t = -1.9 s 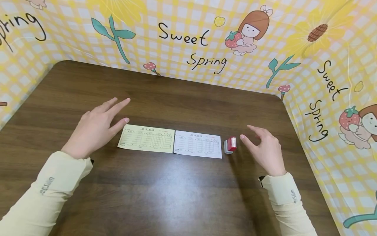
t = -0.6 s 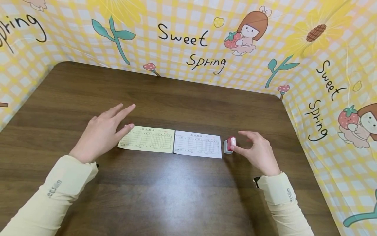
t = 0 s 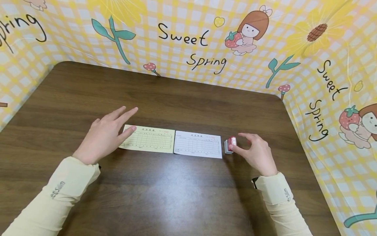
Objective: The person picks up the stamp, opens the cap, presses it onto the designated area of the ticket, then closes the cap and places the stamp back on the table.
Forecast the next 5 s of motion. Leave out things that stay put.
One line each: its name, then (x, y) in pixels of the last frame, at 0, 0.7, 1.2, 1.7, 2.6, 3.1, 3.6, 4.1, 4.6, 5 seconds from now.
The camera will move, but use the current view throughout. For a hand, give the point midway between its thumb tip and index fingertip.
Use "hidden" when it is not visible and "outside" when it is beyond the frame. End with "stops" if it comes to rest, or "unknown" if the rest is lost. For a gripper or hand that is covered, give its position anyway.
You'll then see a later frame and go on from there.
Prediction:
red and grey stamp: (230, 144) (230, 144) (231, 143) (231, 144) (231, 143) (231, 143) (233, 141) (234, 139) (235, 136) (235, 135)
pale blue-grey stamp cap: (226, 149) (226, 149) (226, 149) (226, 149) (226, 149) (226, 148) (226, 145) (227, 142) (228, 138) (227, 137)

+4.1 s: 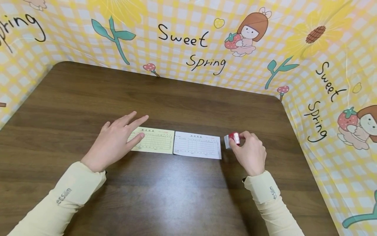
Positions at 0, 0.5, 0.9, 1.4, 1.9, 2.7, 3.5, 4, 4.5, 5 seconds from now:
red and grey stamp: (233, 140) (235, 137) (235, 136) (234, 136) (231, 135) (224, 136) (216, 135) (210, 137) (207, 138) (204, 138)
pale blue-grey stamp cap: (227, 142) (228, 139) (227, 138) (224, 139) (221, 137) (213, 138) (206, 138) (200, 139) (195, 140) (192, 141)
left hand: (141, 125) (144, 127) (144, 126) (144, 124) (147, 123) (162, 129) (170, 133) (173, 136) (179, 138) (182, 141)
right hand: (228, 139) (231, 136) (230, 136) (227, 136) (225, 134) (217, 135) (210, 135) (205, 136) (202, 136) (198, 137)

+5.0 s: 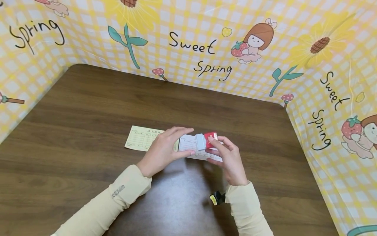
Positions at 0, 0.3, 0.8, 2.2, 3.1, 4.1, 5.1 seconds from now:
red and grey stamp: (209, 140) (206, 140) (204, 140) (212, 140) (221, 140) (217, 139) (217, 140)
pale blue-grey stamp cap: (197, 142) (195, 142) (194, 141) hidden (172, 136) (161, 132) (145, 130)
left hand: (188, 142) (188, 142) (188, 143) (183, 142) (167, 136) (156, 132) (140, 129)
right hand: (203, 139) (201, 138) (198, 138) (208, 140) (215, 138) (212, 137) (212, 137)

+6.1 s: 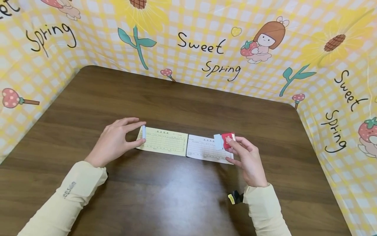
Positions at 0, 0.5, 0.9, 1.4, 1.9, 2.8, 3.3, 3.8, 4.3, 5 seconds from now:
pale blue-grey stamp cap: (144, 132) (137, 133) (135, 133) (134, 134) (133, 135) (132, 137) stops
left hand: (139, 131) (134, 132) (131, 133) (130, 134) (129, 135) (128, 137) (127, 137) (126, 137) (126, 137) (129, 136)

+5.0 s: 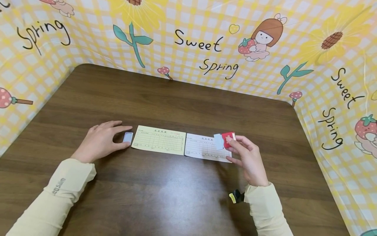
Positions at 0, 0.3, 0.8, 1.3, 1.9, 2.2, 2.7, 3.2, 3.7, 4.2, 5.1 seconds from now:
red and grey stamp: (226, 140) (226, 140) (223, 139) (220, 138) (216, 137) (214, 137) (208, 137) (203, 138) (197, 139) (192, 142) (188, 144)
left hand: (127, 135) (129, 135) (131, 135) (134, 133) (140, 133) (142, 133) (146, 133) (149, 134) (151, 134) (153, 135) (155, 136)
right hand: (221, 139) (222, 139) (219, 137) (215, 136) (211, 136) (209, 135) (203, 136) (197, 137) (191, 139) (187, 142) (181, 144)

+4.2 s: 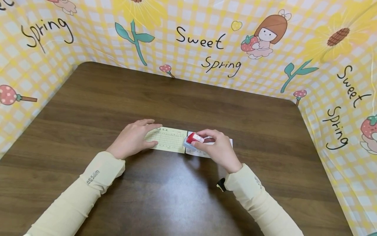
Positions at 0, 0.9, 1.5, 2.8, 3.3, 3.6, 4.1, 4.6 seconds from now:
red and grey stamp: (193, 140) (189, 142) (187, 141) (182, 142) stops
right hand: (187, 140) (182, 142) (181, 141) (175, 141) stops

